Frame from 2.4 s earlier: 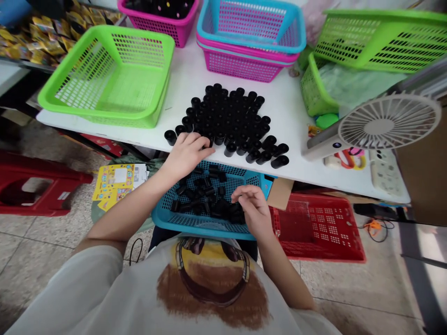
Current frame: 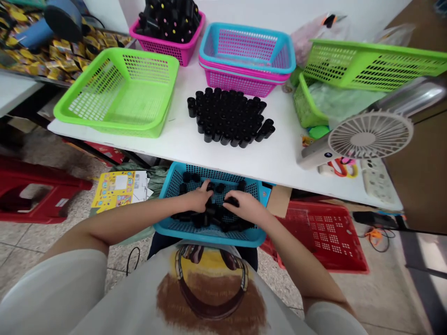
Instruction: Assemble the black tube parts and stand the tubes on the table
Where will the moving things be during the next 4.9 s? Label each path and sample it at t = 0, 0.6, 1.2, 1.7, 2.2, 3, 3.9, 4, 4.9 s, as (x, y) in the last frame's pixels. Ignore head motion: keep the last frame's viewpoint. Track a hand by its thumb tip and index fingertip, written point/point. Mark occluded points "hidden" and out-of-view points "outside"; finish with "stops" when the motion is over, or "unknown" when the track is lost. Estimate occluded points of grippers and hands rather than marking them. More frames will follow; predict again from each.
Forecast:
handful of black tube parts: hidden (213, 203) (209, 233) (203, 228) (200, 199) (205, 198) (199, 209) (200, 208) (184, 199)
black tube: hidden (251, 197) (226, 201) (217, 211) (268, 154) (261, 154) stops
black tube: hidden hidden hidden hidden hidden hidden (213, 203) (212, 202) (244, 154)
left hand: (203, 210)/(212, 197) (218, 216)/(227, 205) (207, 246)/(226, 245) (203, 255)/(217, 250) (192, 194)/(205, 185) (208, 191)/(208, 186) (210, 200)/(229, 199) (212, 198)/(228, 205) (180, 181)/(194, 170)
right hand: (225, 205)/(224, 203) (249, 201)/(249, 205) (230, 208)/(231, 194) (225, 221)/(216, 211) (263, 156)/(266, 145) (215, 208)/(210, 197) (220, 215)/(217, 201) (218, 212)/(213, 196) (215, 205)/(209, 200)

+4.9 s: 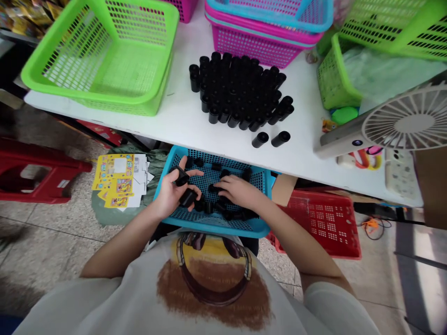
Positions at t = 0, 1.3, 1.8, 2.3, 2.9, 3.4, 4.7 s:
handful of black tube parts: (185, 188) (210, 202) (209, 202) hidden hidden hidden hidden
black tube: hidden (218, 195) (216, 187) (254, 138) stops
black tube: hidden hidden hidden hidden (194, 195) (200, 190) (220, 198)
left hand: (180, 168)/(195, 156) (210, 173)/(240, 193) (209, 174)/(229, 183) (208, 211)/(207, 177) (203, 202)/(206, 181) (211, 200)/(205, 187) (223, 208)/(221, 200)
right hand: (218, 194)/(211, 189) (216, 203)/(225, 178) (210, 200)/(202, 189) (255, 147)/(253, 129) (227, 178)/(226, 178) (217, 182)/(229, 192) (232, 200)/(244, 207)

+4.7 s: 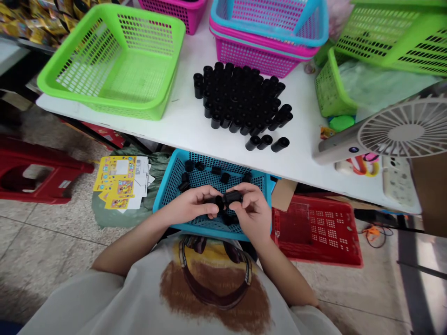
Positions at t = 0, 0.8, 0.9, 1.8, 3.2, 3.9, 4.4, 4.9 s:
black tube: (221, 200) (206, 140) (198, 127) (202, 123) stops
black tube: hidden hidden hidden hidden (243, 194) (235, 200) (226, 213) (293, 159)
black tube: hidden hidden hidden hidden (205, 199) (206, 201) (205, 208) (191, 191)
left hand: (223, 210)/(221, 202) (212, 150)/(208, 137) (204, 137)/(201, 122) (213, 216)/(221, 210) (211, 206)/(210, 198) (212, 210)/(209, 200) (217, 220)/(217, 208) (199, 199)/(193, 187)
right hand: (232, 202)/(243, 209) (246, 191)/(244, 182) (233, 204)/(232, 191) (229, 220)/(223, 208) (243, 200)/(251, 200) (238, 205)/(247, 207) (217, 218)/(215, 207) (287, 158)/(301, 160)

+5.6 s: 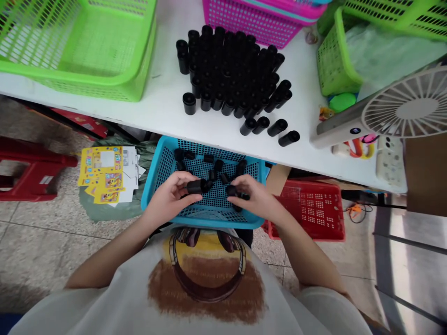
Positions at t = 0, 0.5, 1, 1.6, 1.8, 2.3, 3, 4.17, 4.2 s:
black tube: (196, 186) (206, 195) (208, 175) (177, 108) stops
black tube: hidden hidden hidden hidden (191, 199) (203, 206) (199, 198) (163, 106) (163, 106)
left hand: (201, 196)/(194, 183) (211, 205)/(210, 190) (211, 186)/(220, 166) (192, 134)/(174, 105) (190, 204)/(199, 191) (211, 214)/(214, 187) (208, 208)/(209, 189) (187, 165)/(193, 168) (187, 166)/(193, 169)
right hand: (227, 199)/(228, 185) (233, 203)/(231, 189) (249, 179)/(242, 158) (235, 194)/(233, 182) (246, 187)/(244, 173) (239, 191)/(230, 183) (228, 222)/(222, 184) (229, 200)/(222, 196) (228, 201)/(222, 196)

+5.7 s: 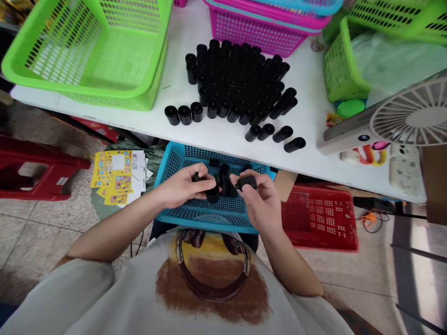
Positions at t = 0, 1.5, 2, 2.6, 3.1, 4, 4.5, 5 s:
black tube: (246, 183) (276, 148) stops
black tube: (211, 191) (183, 179) (191, 184) (208, 208) (195, 164) (215, 124) stops
black tube: hidden hidden hidden hidden hidden hidden (206, 191) (223, 207)
black tube part: hidden hidden hidden hidden hidden (259, 191) (255, 222) (253, 234)
left hand: (217, 181)/(199, 178) (192, 183)/(173, 170) (200, 191)/(190, 179) (213, 215)/(213, 204) (204, 171)/(199, 159) (202, 182)/(207, 174) (210, 197)/(207, 186) (218, 204)/(216, 201)
right hand: (245, 186)/(249, 187) (271, 148)/(285, 134) (218, 189)/(210, 184) (214, 219)/(211, 205) (238, 189)/(231, 173) (245, 190)/(247, 188) (248, 210)/(252, 208) (245, 221)/(251, 220)

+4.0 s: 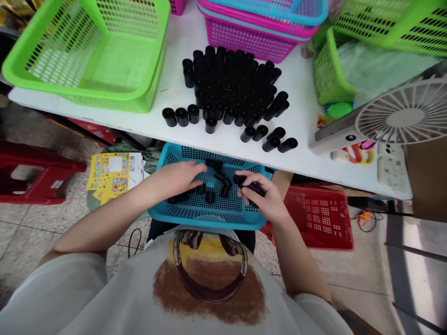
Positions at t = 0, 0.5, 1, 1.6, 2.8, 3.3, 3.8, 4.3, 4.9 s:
black tube: hidden (204, 190) (219, 203) (214, 203) (234, 128) stops
black tube: hidden hidden hidden hidden (236, 160) (161, 163) (205, 206) (211, 209) (226, 215)
black tube part: (254, 189) (250, 219) (248, 229) (239, 216) (260, 195) (242, 206) (223, 214) (223, 219) hidden
left hand: (199, 182)/(204, 174) (207, 196)/(204, 186) (214, 201)/(213, 199) (219, 210)/(224, 199) (239, 169)/(239, 156) (175, 173)/(169, 152) (216, 217)/(215, 202) (217, 222)/(222, 206) (228, 224)/(234, 213)
right hand: (241, 189)/(243, 186) (243, 207)/(248, 205) (240, 217)/(247, 216) (228, 213)/(222, 206) (274, 175)/(267, 171) (237, 196)/(245, 188) (206, 217)/(222, 201) (204, 231)/(219, 208) (255, 218)/(245, 194)

